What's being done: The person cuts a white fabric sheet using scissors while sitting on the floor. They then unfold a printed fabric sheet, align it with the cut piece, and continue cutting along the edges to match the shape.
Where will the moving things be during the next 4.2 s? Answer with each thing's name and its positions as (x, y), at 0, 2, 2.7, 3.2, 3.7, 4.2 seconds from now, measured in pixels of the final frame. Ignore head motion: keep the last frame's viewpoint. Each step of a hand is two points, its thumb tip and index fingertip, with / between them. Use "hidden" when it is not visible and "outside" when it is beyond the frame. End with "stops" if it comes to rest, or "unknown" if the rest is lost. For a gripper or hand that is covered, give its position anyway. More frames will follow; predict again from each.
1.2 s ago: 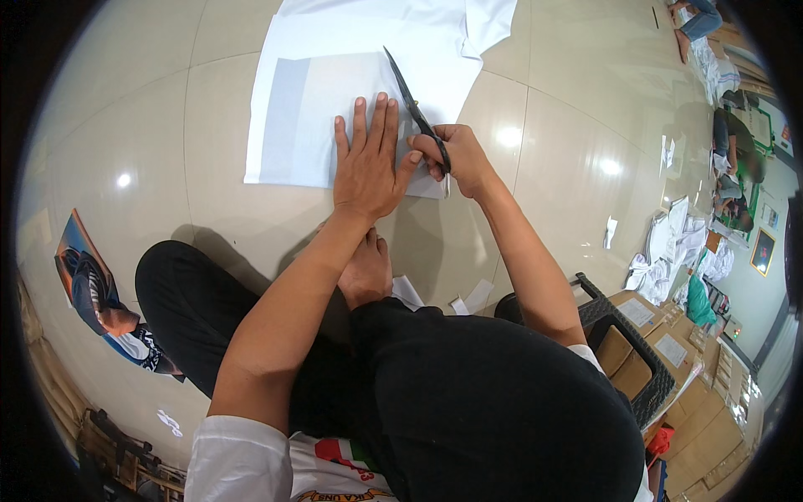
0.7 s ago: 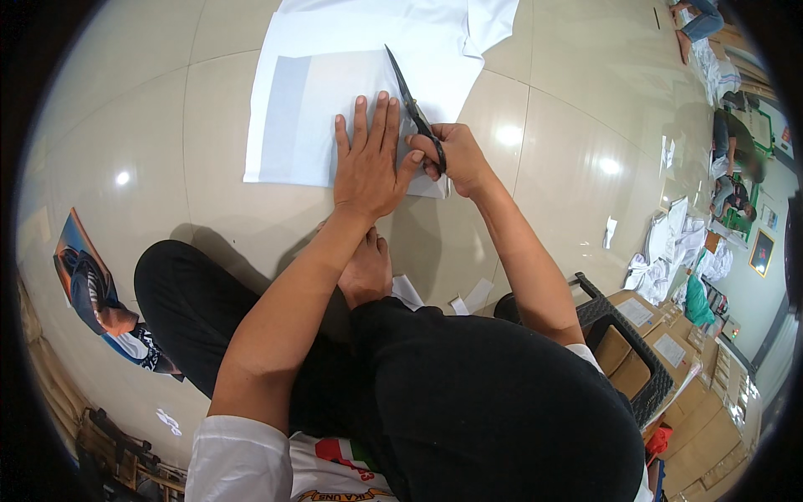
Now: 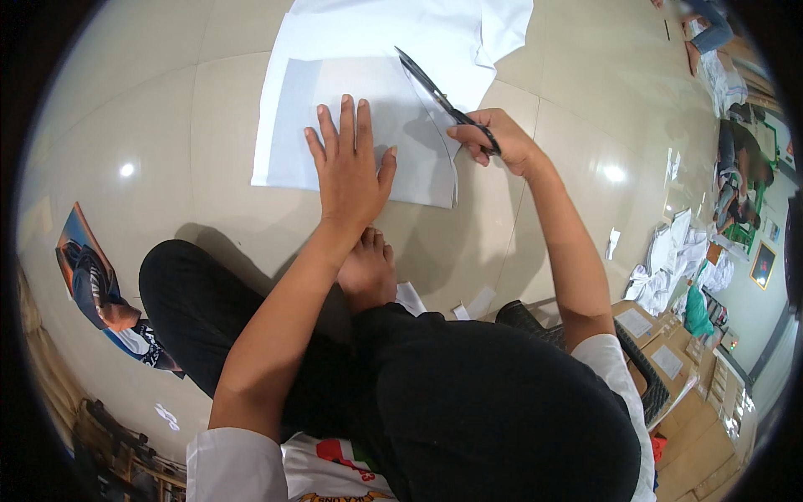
black tailor scissors: (448, 105) (448, 57) (445, 56) (435, 57) (418, 57) (406, 56)
right hand: (450, 133)/(466, 146) (482, 77)/(496, 72) (479, 76)/(497, 69) (465, 76)/(487, 69) (449, 77)/(472, 70) (436, 76)/(463, 69)

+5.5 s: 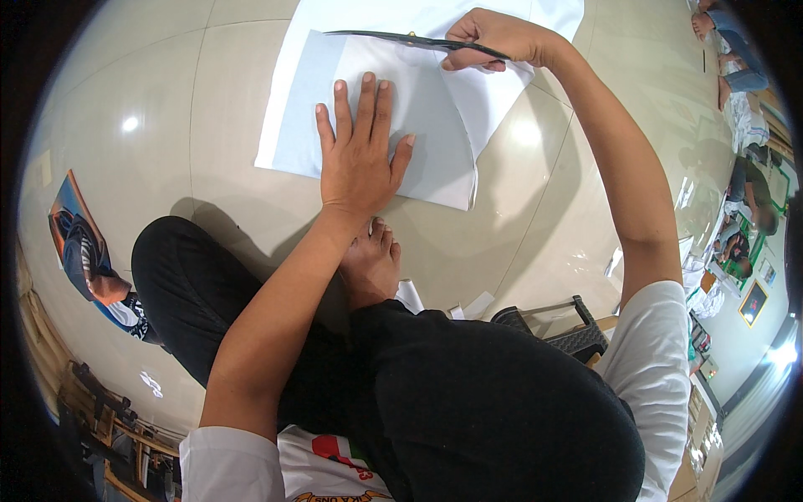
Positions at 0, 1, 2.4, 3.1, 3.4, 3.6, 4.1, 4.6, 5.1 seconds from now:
black tailor scissors: (415, 40) (400, 37) (386, 56) (377, 63) (376, 60) (366, 51) outside (588, 158) (584, 228)
large white fabric sheet: (427, 13) (427, 13) (427, 13) (427, 13) (427, 13) (427, 13) (427, 13) (541, 56) (586, 193)
pale blue-white sleeve-shaped fabric piece: (373, 119) (373, 119) (373, 119) (373, 119) (373, 119) (373, 119) (373, 119) (302, 94) (300, 86)
right hand: (446, 69)/(474, 66) (434, 63)/(464, 58) (410, 87)/(433, 89) (401, 102)/(423, 105) (395, 99)/(427, 101) (383, 87)/(417, 88) (427, 13)/(454, 6) (569, 169)/(581, 178) (552, 239)/(563, 242)

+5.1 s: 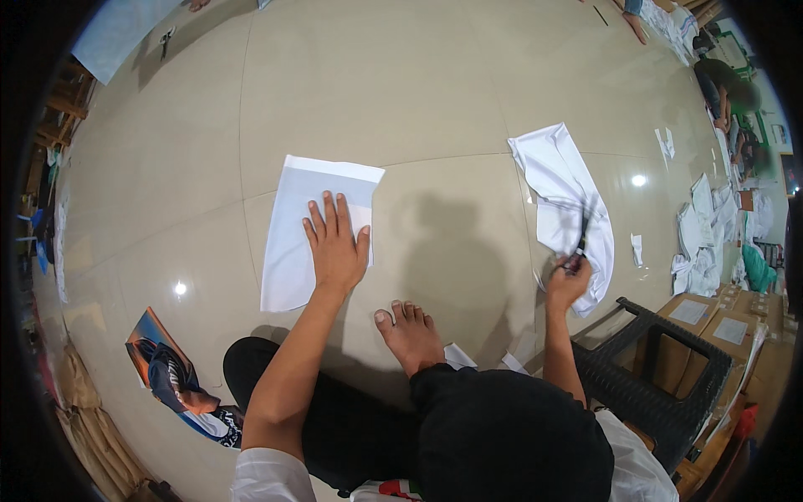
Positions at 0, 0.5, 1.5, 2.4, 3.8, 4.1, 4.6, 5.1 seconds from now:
black tailor scissors: (583, 236) (465, 280) (460, 292) (457, 285) (452, 278) (450, 272) (448, 269) (445, 263)
pale blue-white sleeve-shaped fabric piece: (320, 228) (364, 231) stops
left hand: (363, 229)/(339, 197) (370, 232)/(346, 196) (385, 228)/(351, 196) unknown
right hand: (563, 262)/(574, 259) (456, 305)/(466, 319) (457, 318)/(468, 327) (457, 313)/(469, 321) (452, 306)/(464, 315) (451, 302)/(462, 311) (448, 298)/(460, 308) (445, 292)/(457, 302)

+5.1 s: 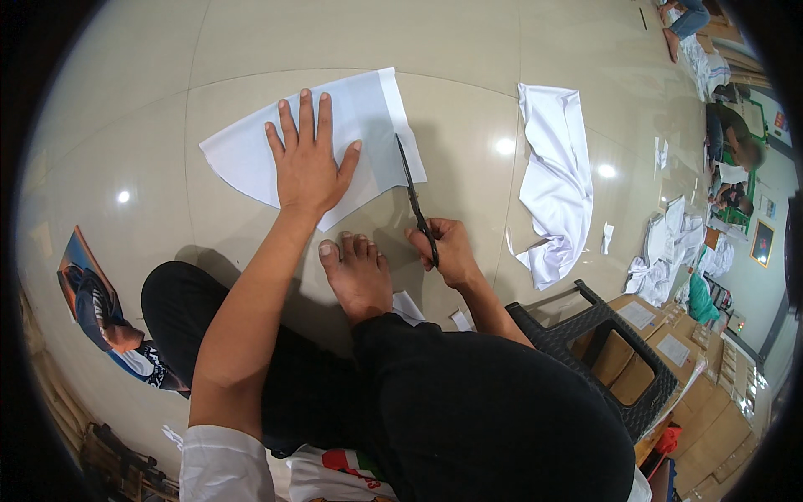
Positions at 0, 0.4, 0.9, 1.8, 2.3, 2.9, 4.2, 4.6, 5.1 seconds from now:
black tailor scissors: (414, 198) (413, 186) (410, 181) (403, 160) (402, 155) (400, 148) (395, 133) (393, 132) (393, 126)
right hand: (407, 232)/(419, 246) (407, 220)/(417, 234) (404, 216)/(416, 231) (399, 196)/(409, 210) (397, 190)/(409, 205) (394, 183)/(408, 198) (390, 170)/(403, 183) (390, 166)/(401, 181) (390, 161)/(401, 174)

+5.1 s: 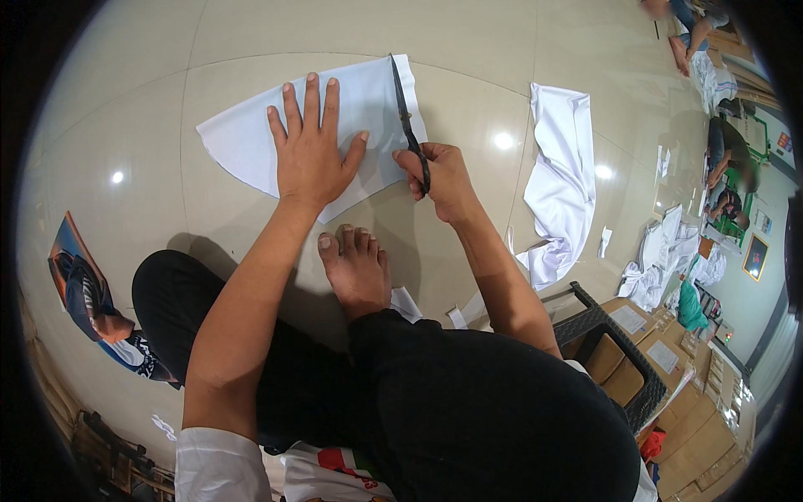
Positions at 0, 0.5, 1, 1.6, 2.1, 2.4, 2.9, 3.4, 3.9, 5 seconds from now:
black tailor scissors: (405, 118) (406, 111) (411, 116) (537, 234) (480, 236) (465, 193) (467, 202) stops
large white fabric sheet: (562, 179) (562, 179) (562, 179) (562, 179) (562, 179) (562, 179) (557, 168) (564, 183) (561, 146) hidden
pale blue-white sleeve-shaped fabric piece: (322, 132) (322, 132) (322, 132) (320, 129) (327, 130) (321, 127) (302, 120) (313, 120) (316, 112) (340, 88)
narrow white fabric strip: (417, 112) (417, 112) (418, 106) (524, 245) (548, 202) (548, 202) (548, 202) hidden hidden hidden
right hand: (396, 154)/(406, 167) (397, 145)/(410, 160) (399, 150)/(414, 166) (514, 232)/(511, 248) (453, 247)/(463, 255) (429, 225)/(444, 222) (531, 203)/(551, 189) (558, 220)/(580, 216) (547, 179)/(575, 162) outside

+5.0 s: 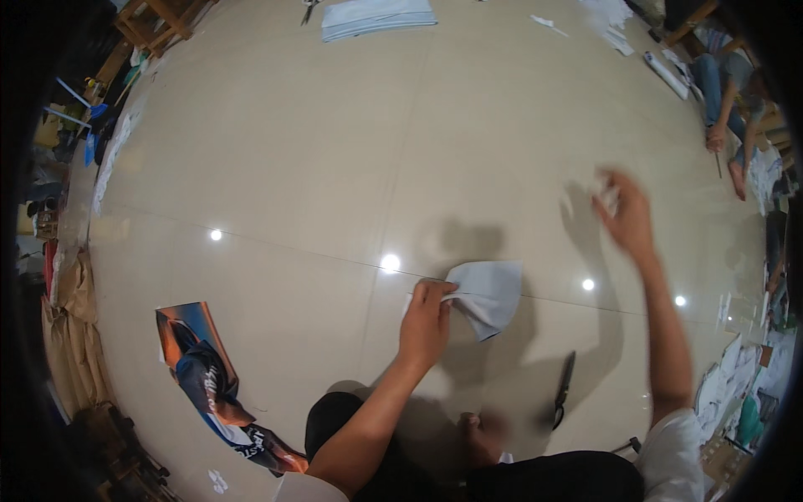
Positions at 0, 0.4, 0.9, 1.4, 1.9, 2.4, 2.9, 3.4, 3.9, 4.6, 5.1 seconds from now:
black tailor scissors: (563, 390) (563, 375) (577, 399) (587, 387) outside hidden hidden hidden hidden hidden hidden
pale blue-white sleeve-shaped fabric piece: (482, 295) (484, 273) (496, 264) (496, 264) (496, 264) (496, 264) hidden hidden hidden hidden hidden
black and orange printed fabric: (205, 376) (205, 376) (205, 376) (144, 423) hidden hidden hidden hidden hidden hidden outside
left hand: (445, 303)/(449, 289) (451, 278)/(445, 254) (239, 377)/(213, 386) (86, 403)/(90, 395) unknown
right hand: (599, 194)/(605, 172) (553, 373)/(574, 355) (490, 398)/(505, 383) (520, 378)/(530, 365) unknown

